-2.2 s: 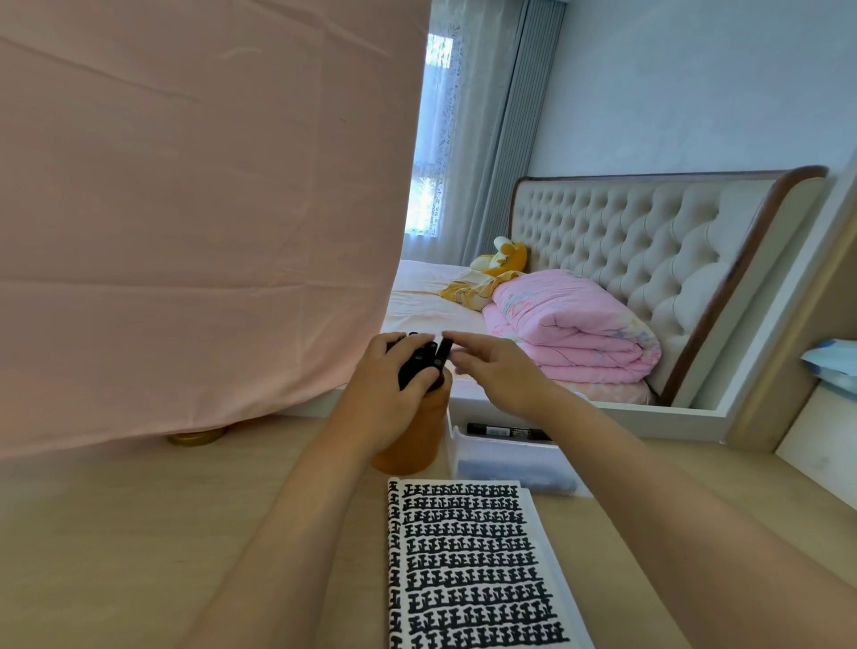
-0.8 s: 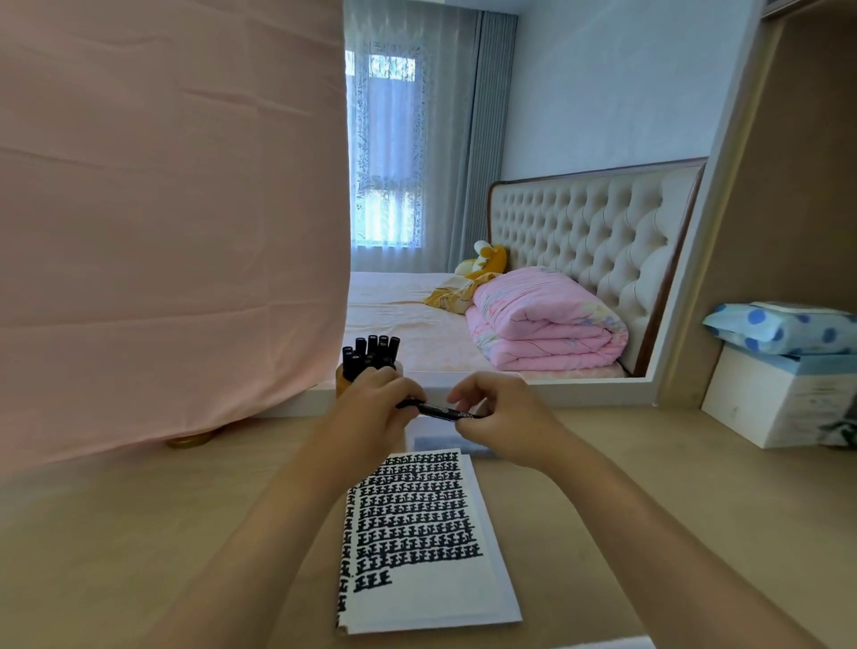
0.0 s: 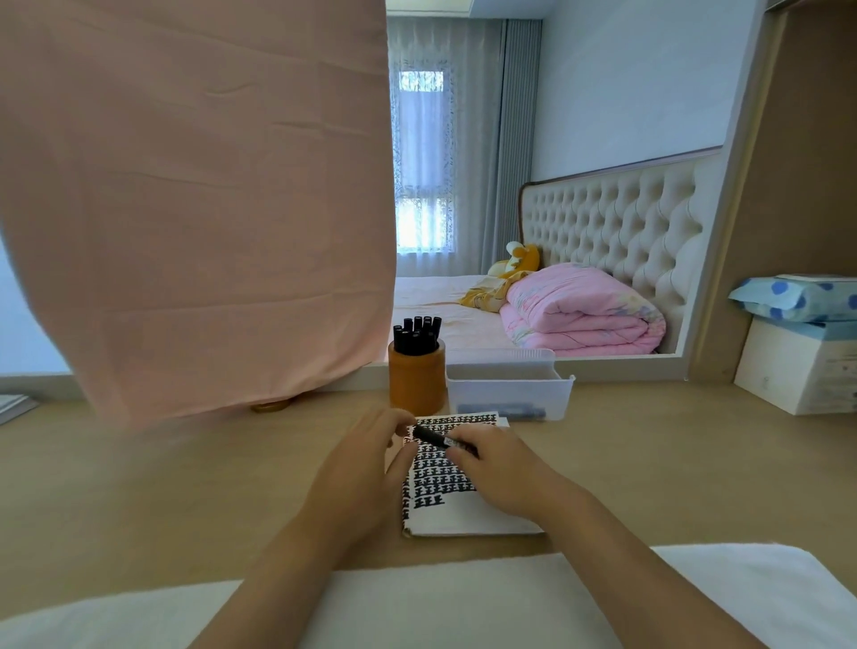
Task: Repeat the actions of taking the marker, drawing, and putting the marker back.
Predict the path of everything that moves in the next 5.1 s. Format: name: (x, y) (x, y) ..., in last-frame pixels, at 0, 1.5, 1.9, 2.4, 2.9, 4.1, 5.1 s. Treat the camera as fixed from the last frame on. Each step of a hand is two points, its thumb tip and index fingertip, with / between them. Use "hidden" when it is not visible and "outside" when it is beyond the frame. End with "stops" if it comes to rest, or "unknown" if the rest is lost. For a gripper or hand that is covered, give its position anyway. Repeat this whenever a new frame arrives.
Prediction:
black marker: (446, 443) (441, 448) (464, 442) (479, 445) (480, 439) (496, 475) (499, 473)
black marker cap: (424, 435) (425, 446) (387, 450) (396, 470) (383, 464) stops
left hand: (417, 442)/(423, 424) (426, 442)/(426, 449) (393, 448)/(399, 439) (406, 446)/(407, 433) (435, 533)/(451, 510) stops
right hand: (446, 443)/(440, 454) (440, 447)/(436, 458) (458, 443)/(445, 434) (478, 429)/(449, 431) (455, 447)/(442, 437) (452, 490)/(467, 491) (456, 497)/(468, 496)

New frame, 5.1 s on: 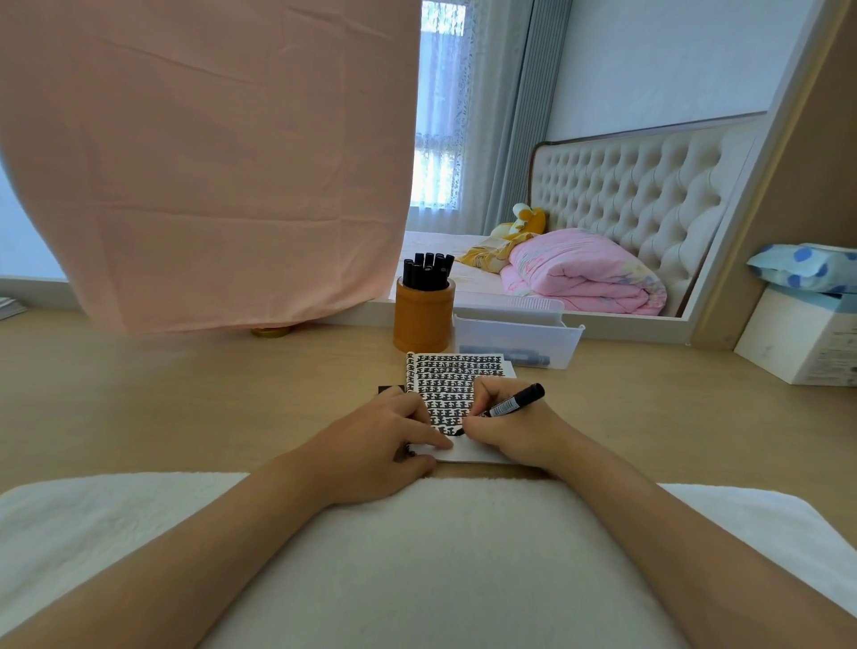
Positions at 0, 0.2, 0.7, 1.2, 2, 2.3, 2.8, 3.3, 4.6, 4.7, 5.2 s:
black marker: (503, 408) (513, 394) (491, 371) (478, 377) (461, 389) (457, 387) (461, 386) (483, 308) (450, 270) stops
black marker cap: (390, 389) (390, 389) (392, 391) (394, 376) (421, 384) (425, 385) (433, 377) (475, 274) (453, 267) stops
left hand: (441, 456)/(461, 434) (441, 454)/(462, 431) (394, 391)/(405, 367) (406, 383)/(411, 364) (432, 388)/(439, 382) (433, 385)/(443, 390) (449, 383)/(459, 376) (426, 275)/(425, 260) (441, 275)/(418, 234) (444, 282)/(420, 233) (448, 297)/(422, 247)
right hand: (461, 426)/(474, 424) (467, 402)/(481, 404) (485, 379)/(462, 346) (478, 383)/(470, 358) (460, 398)/(452, 375) (459, 387)/(447, 371) (460, 386)/(450, 397) (479, 302)/(473, 295) (456, 270)/(461, 235) (469, 276)/(457, 267) (494, 324)/(500, 338)

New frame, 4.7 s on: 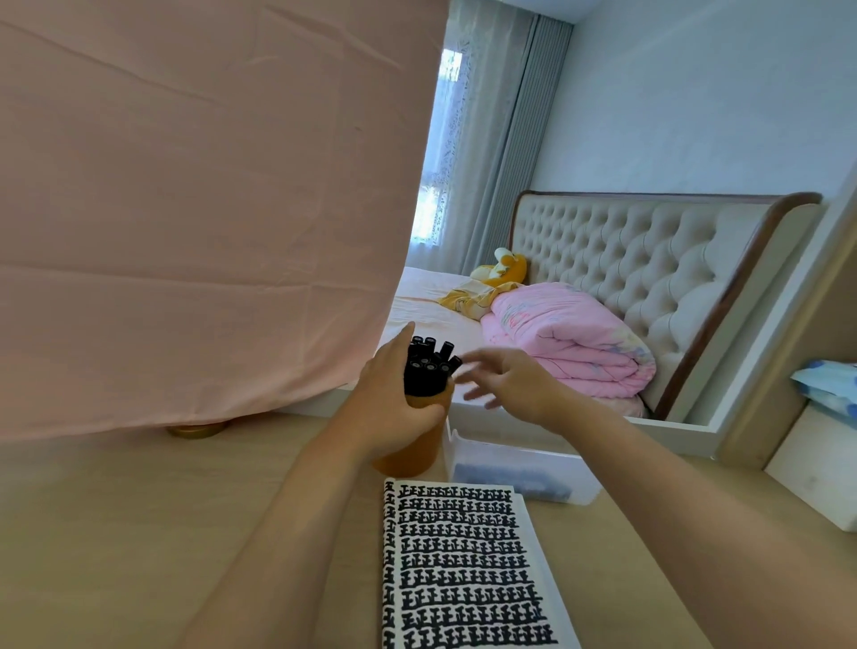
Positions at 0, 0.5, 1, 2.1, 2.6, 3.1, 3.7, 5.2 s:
black marker: hidden (513, 473) (506, 421) (509, 515) (486, 603) (476, 603) (457, 608) (518, 588)
black marker cap: hidden hidden (485, 415) (550, 458) (452, 589) (446, 603) (433, 609) (368, 600)
left hand: (447, 392)/(418, 318) (448, 408)/(418, 333) (449, 402)/(420, 321) (485, 562)/(479, 562) (450, 595)/(471, 547) (451, 619)/(455, 590) (439, 611)/(446, 602) (411, 580)/(421, 557)
right hand: (475, 375)/(459, 357) (503, 440)/(510, 462) (497, 397)/(501, 430) (524, 466)/(509, 464) (473, 589)/(469, 603) (465, 603)/(450, 600) (453, 611)/(443, 618) (533, 583)/(484, 551)

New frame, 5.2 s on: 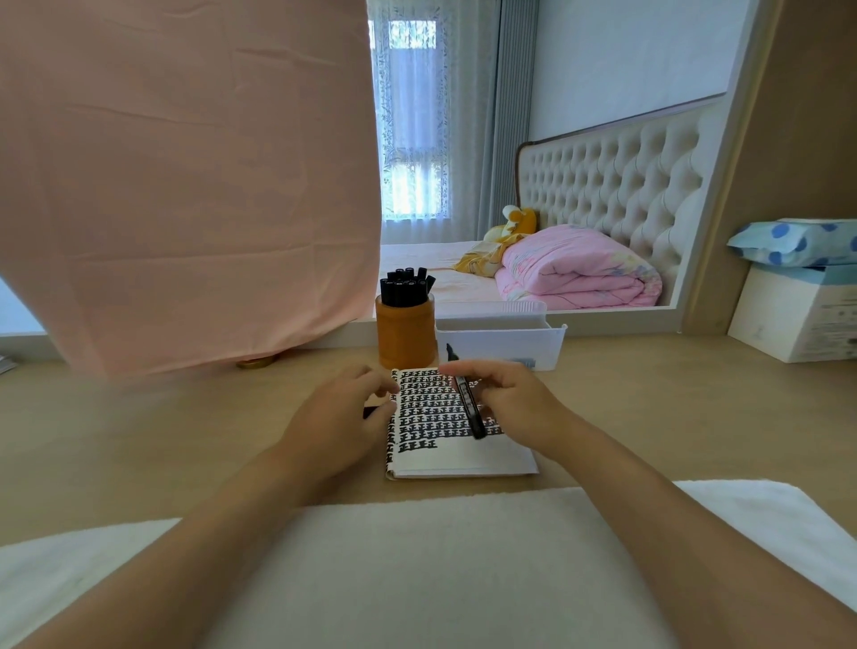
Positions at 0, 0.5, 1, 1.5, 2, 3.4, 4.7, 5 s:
black marker: (466, 395) (484, 405) (483, 415) (481, 420) (484, 417) (475, 393) (434, 399) (430, 402)
black marker cap: (371, 412) (369, 412) (369, 412) (369, 412) (369, 412) (376, 410) (401, 401) (401, 403)
left hand: (396, 399)/(402, 388) (428, 476)/(444, 452) (427, 476)/(445, 453) (428, 474)/(446, 453) (428, 475)/(446, 452) (382, 411)/(385, 395) (403, 394)/(410, 407) (404, 398)/(414, 412)
right hand: (479, 394)/(439, 374) (447, 417)/(449, 412) (444, 430)/(455, 429) (442, 434)/(455, 433) (442, 432)/(455, 431) (473, 373)/(441, 365) (436, 403)/(426, 384) (429, 399)/(414, 385)

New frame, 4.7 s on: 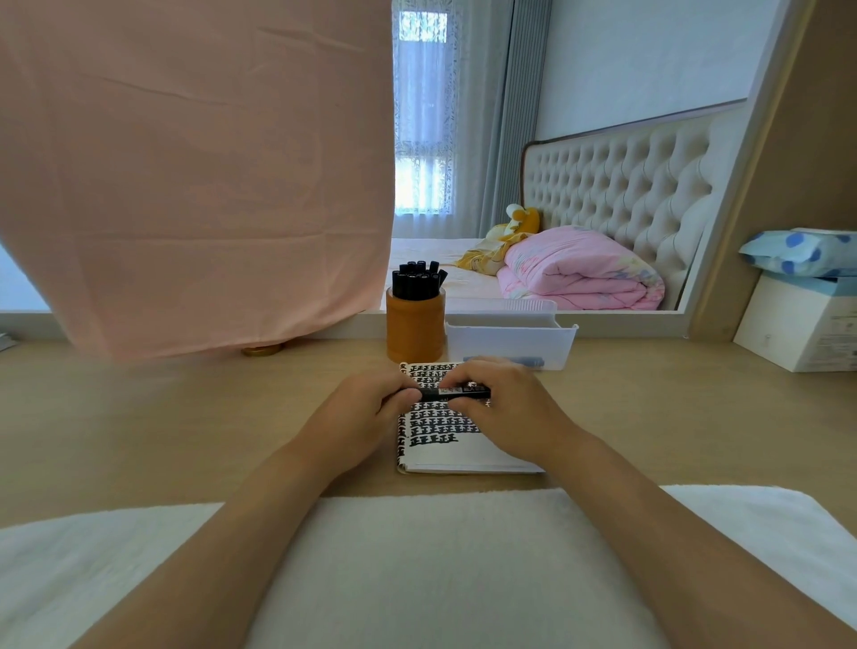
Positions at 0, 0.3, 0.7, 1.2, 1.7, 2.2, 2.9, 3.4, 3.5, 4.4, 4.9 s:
black marker: (449, 393) (445, 397) (442, 389) (474, 309) (463, 254) (436, 269) (438, 272) (438, 272) (438, 272) hidden hidden
black marker: (516, 361) (516, 361) (516, 361) (516, 361) (516, 361) (516, 361) (516, 361) (504, 355) (503, 352) (475, 311) (480, 342)
black marker cap: (415, 395) (416, 396) (419, 386) (471, 271) (480, 232) (439, 262) (439, 268) (439, 268) (439, 268) hidden hidden
black marker cap: hidden hidden hidden hidden hidden hidden hidden hidden hidden (436, 305) (464, 323)
left hand: (417, 388)/(424, 401) (418, 392)/(429, 407) (425, 384)/(438, 384) (400, 282)/(405, 269) (422, 283)/(398, 253) (421, 287)/(398, 254) (439, 303)/(411, 253) (463, 335)/(490, 314) (467, 335)/(490, 315) (437, 315)/(444, 303) (435, 370)/(441, 357)
right hand: (449, 398)/(439, 379) (443, 394)/(428, 379) (444, 389)/(428, 401) (472, 299)/(464, 297) (466, 253)/(462, 250) (435, 275)/(434, 268) (474, 325)/(470, 338) (489, 327)/(492, 342) (488, 328)/(498, 345) (494, 317)/(493, 307) (479, 335)/(466, 337)

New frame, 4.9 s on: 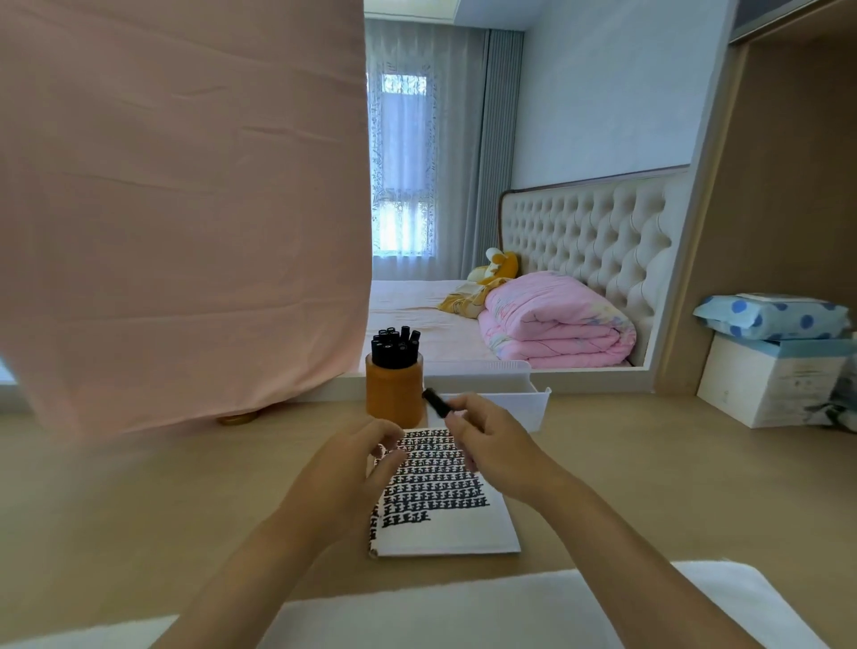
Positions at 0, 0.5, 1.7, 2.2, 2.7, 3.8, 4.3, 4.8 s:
black marker: (451, 418) (420, 483) (447, 453) (450, 469) (478, 483) (478, 493) (477, 494) (483, 489)
black marker cap: (435, 401) (400, 480) (350, 482) stops
left hand: (407, 450)/(413, 437) (406, 487)/(412, 467) (360, 480)/(357, 474) (385, 470)/(392, 454) (418, 552)/(436, 526) stops
right hand: (450, 413)/(437, 415) (419, 479)/(424, 491) (456, 452)/(437, 412) (465, 470)/(427, 443) (441, 495)/(445, 492) (439, 509)/(452, 511) (439, 506)/(451, 511) (447, 510)/(459, 509)

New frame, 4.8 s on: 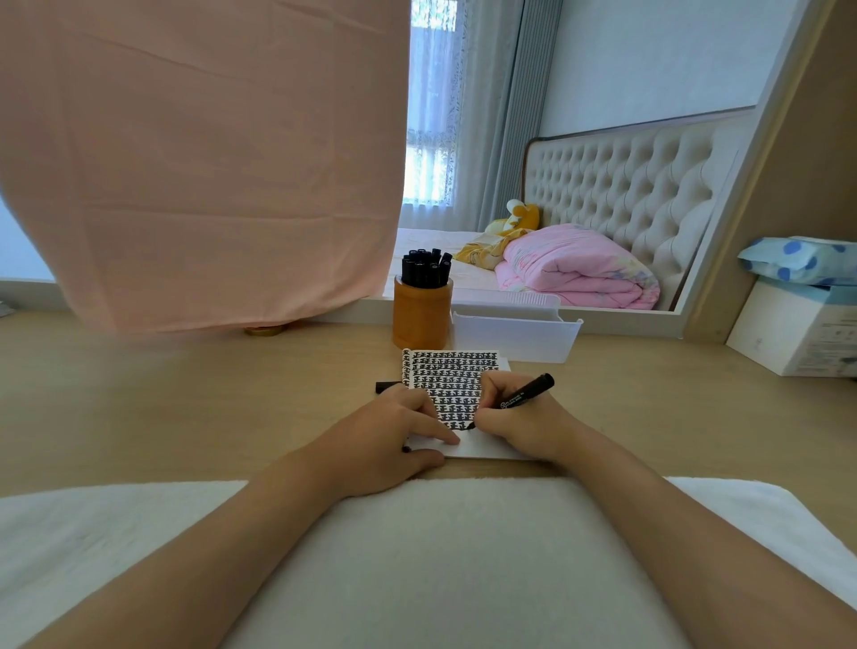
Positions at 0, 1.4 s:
black marker: (516, 400) (467, 378)
black marker cap: (387, 388) (413, 373)
left hand: (448, 453)/(468, 431) (417, 381)/(425, 366)
right hand: (478, 419)/(490, 418) (467, 382)/(458, 365)

